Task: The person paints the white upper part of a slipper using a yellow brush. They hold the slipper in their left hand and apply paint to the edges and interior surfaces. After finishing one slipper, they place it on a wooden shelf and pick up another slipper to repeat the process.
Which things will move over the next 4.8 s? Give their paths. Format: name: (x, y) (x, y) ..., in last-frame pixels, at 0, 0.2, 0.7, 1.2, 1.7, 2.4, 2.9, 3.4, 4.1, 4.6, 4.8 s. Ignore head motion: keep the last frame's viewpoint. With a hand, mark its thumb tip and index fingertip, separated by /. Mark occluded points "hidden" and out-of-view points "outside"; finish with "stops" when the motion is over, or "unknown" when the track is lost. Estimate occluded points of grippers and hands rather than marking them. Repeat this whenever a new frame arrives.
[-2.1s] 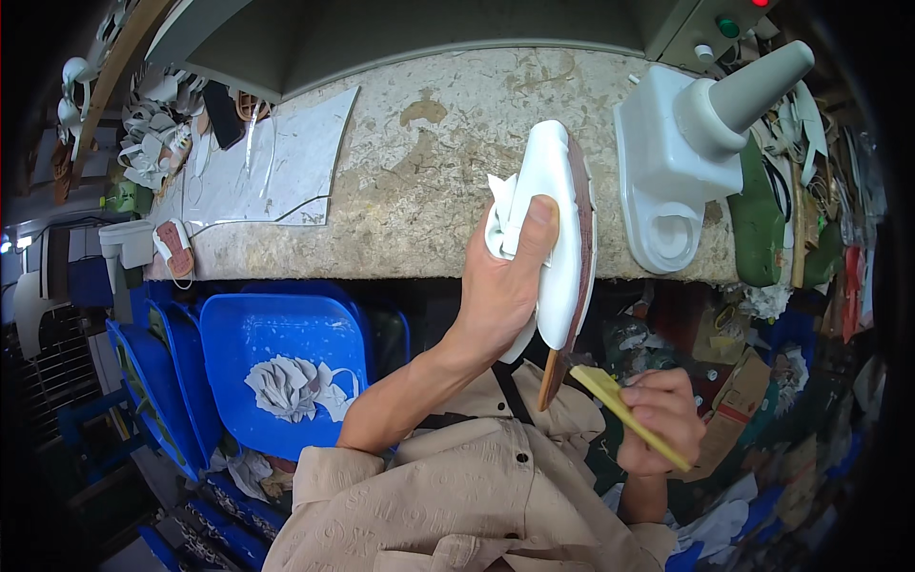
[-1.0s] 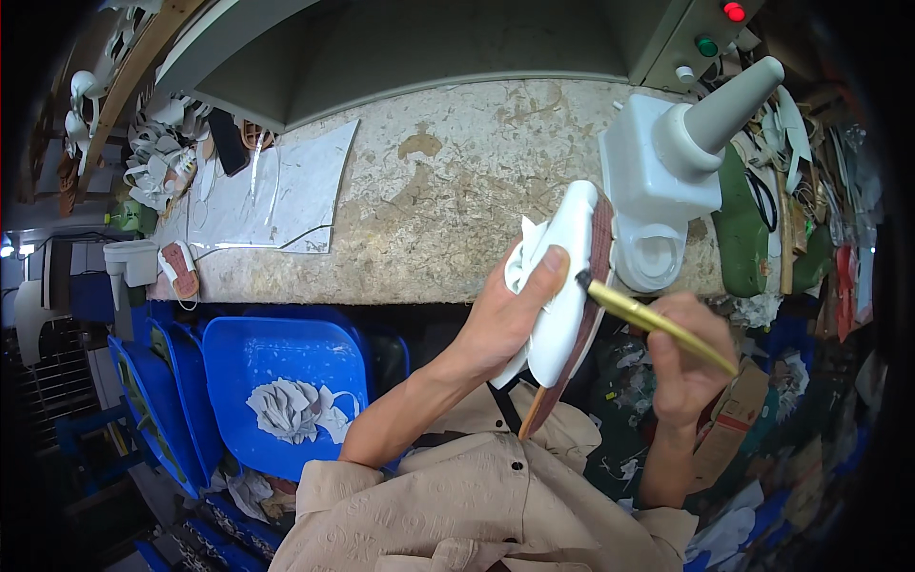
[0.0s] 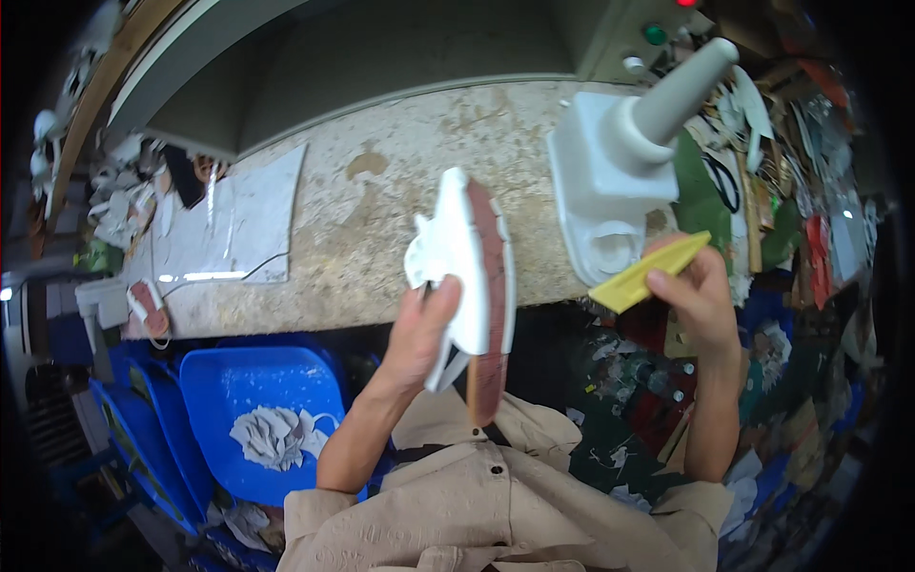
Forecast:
white slingback slipper with bow: (469, 286) (464, 269) (460, 245) (460, 244) (466, 228) (477, 227) (487, 238) (493, 261) (485, 271) (480, 280) (481, 293)
yellow brush: (648, 273) (590, 327) (593, 359) (595, 388) (611, 336) (592, 370) (587, 381) (587, 326) (567, 348) (582, 327) (594, 271)
left hand: (448, 279)/(460, 260) (469, 266)/(459, 236) (485, 260)/(421, 201) (483, 246)/(424, 194) (477, 211)/(442, 189) (476, 196)/(453, 191) (482, 202)/(478, 204) (481, 213)/(499, 210) (458, 232)/(495, 221) (444, 258)/(492, 239) (451, 280)/(471, 214)
right hand: (649, 277)/(644, 251) (597, 337)/(604, 307) (586, 363)/(605, 349) (588, 390)/(604, 378) (612, 349)/(628, 325) (586, 377)/(608, 370) (593, 396)/(600, 384) (597, 336)/(607, 311) (570, 355)/(572, 329) (583, 329)/(594, 293) (591, 287)/(604, 249)

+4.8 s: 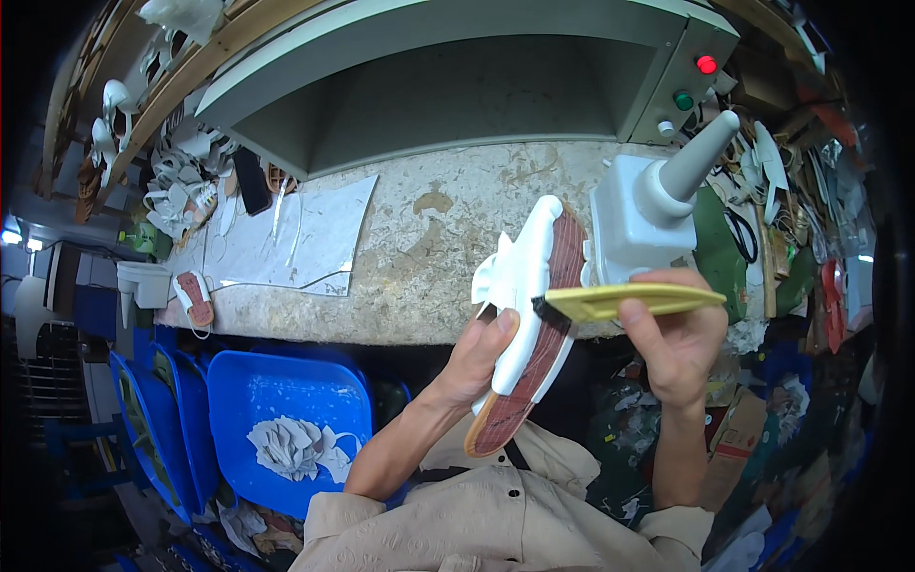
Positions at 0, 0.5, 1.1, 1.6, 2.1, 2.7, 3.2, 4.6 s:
white slingback slipper with bow: (530, 317) (516, 302) (517, 296) (233, 223) (36, 175) hidden hidden hidden
yellow brush: (625, 300) (561, 383) (616, 289) (605, 303) (607, 309) (673, 320) (720, 356) (756, 362)
left hand: (510, 301)/(525, 252) (488, 305)/(514, 264) (505, 293)/(534, 264) (227, 234)/(217, 215) unknown
right hand: (622, 314)/(633, 282) (568, 399)/(573, 372) (633, 301)/(638, 271) (627, 312)/(620, 289) (628, 314)/(620, 297) (662, 323)/(663, 303) (702, 355)/(705, 336) (731, 363)/(736, 342)

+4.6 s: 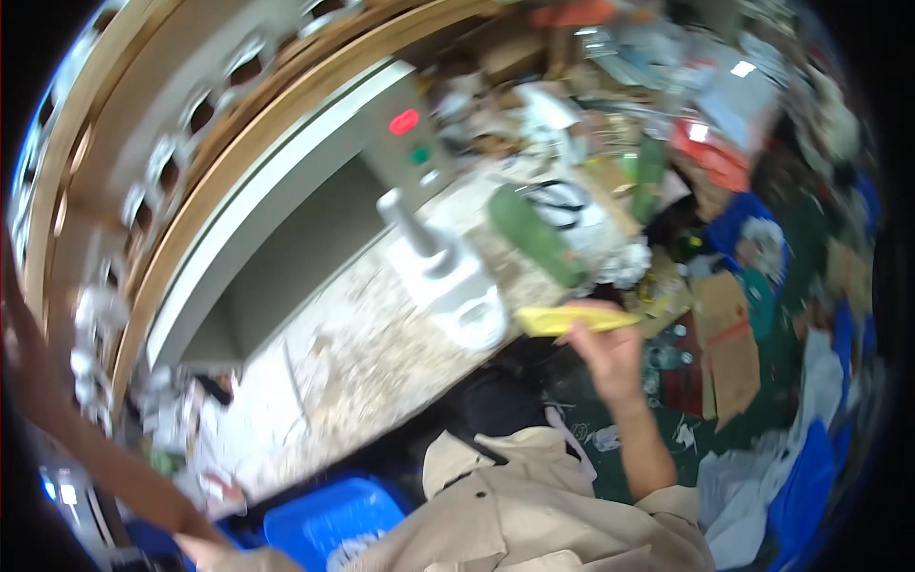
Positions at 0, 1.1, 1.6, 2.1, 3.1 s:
yellow brush: (575, 320) (454, 316) hidden hidden hidden
white plastic glue pot: (449, 286) (449, 286) (449, 286) (449, 286) (332, 365)
grey-white cone cap: (415, 232) (411, 235) (481, 308) (489, 320) (323, 348)
left hand: (36, 297)/(26, 303) (356, 408)/(340, 395) (363, 405)/(346, 393) (365, 410)/(349, 399) (330, 376)/(288, 335)
right hand: (573, 326)/(569, 306) (424, 237)/(428, 198) (482, 321)/(486, 291) (483, 336)/(490, 306) (536, 389)/(535, 368)

